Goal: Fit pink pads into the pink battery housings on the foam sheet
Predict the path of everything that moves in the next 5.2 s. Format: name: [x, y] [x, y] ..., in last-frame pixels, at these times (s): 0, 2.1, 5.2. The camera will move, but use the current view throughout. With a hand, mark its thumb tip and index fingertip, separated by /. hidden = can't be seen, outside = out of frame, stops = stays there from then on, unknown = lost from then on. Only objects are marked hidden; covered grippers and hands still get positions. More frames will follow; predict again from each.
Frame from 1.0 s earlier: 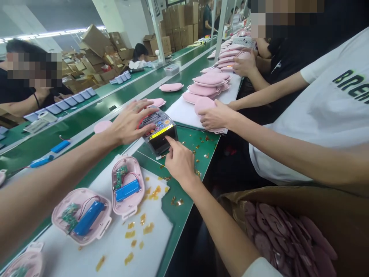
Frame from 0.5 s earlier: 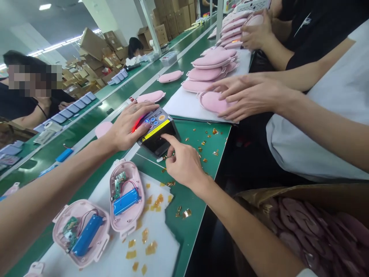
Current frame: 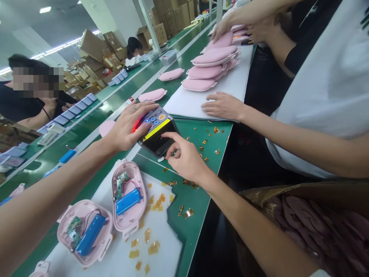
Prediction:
grey tape dispenser: [155, 132] [156, 132] [139, 134]
right hand: [173, 160]/[160, 137] [176, 117]/[177, 130] [161, 156]/[182, 163]

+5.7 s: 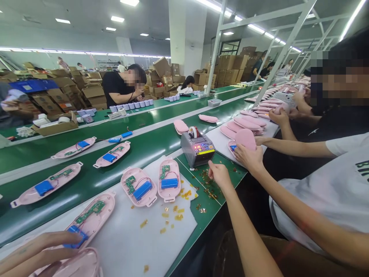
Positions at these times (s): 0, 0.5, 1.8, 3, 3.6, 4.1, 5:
pink cover with red wire: [74, 266] [74, 266] [74, 266] [74, 266] [74, 266] [74, 266] outside
pink housing with battery and circuit board: [112, 155] [112, 155] [112, 155] hidden [128, 219] [142, 215] [135, 197]
pink housing with battery and circuit board: [47, 185] [47, 185] [47, 185] [47, 185] [47, 185] [96, 169] outside
right hand: [208, 160]/[211, 173] [206, 164]/[205, 157] [211, 154]/[207, 161] [199, 191]/[199, 195] [140, 192]/[137, 177] [134, 249]/[119, 226] outside/[62, 267]

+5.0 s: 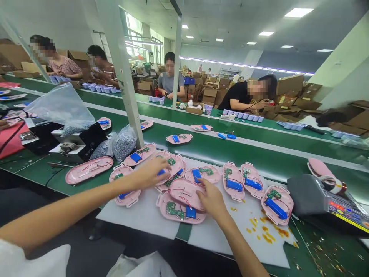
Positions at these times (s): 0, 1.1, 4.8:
pink housing with battery and circuit board: [181, 211] [181, 211] [187, 226]
pink housing with battery and circuit board: [170, 169] [163, 171] [163, 171]
left hand: [169, 176]/[170, 172] [175, 192]/[177, 183] [188, 213]/[184, 212]
right hand: [199, 192]/[196, 180] [182, 182]/[183, 185] outside

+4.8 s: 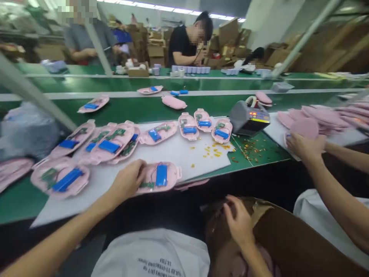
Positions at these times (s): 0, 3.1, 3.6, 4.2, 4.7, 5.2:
pink cover with red wire: hidden hidden hidden [79, 264] [125, 222] [180, 162]
pink housing with battery and circuit board: [155, 178] hidden hidden hidden [139, 165] [151, 164]

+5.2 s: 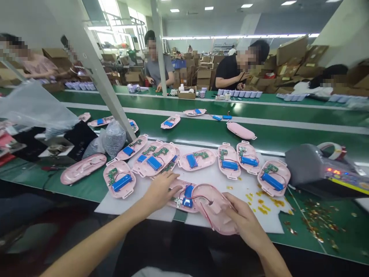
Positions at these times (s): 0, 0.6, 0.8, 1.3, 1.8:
pink cover with red wire: [214, 208] [182, 186] [180, 184] [181, 182] [171, 178]
pink housing with battery and circuit board: [183, 196] [176, 203] stops
left hand: [176, 184]/[178, 181] [164, 185]/[170, 187] [157, 184]/[160, 178] [164, 187]/[167, 181] [160, 178]/[160, 175]
right hand: [221, 203]/[215, 203] [189, 178]/[191, 184] [188, 176]/[190, 181] [189, 173]/[190, 177] [177, 172]/[179, 177]

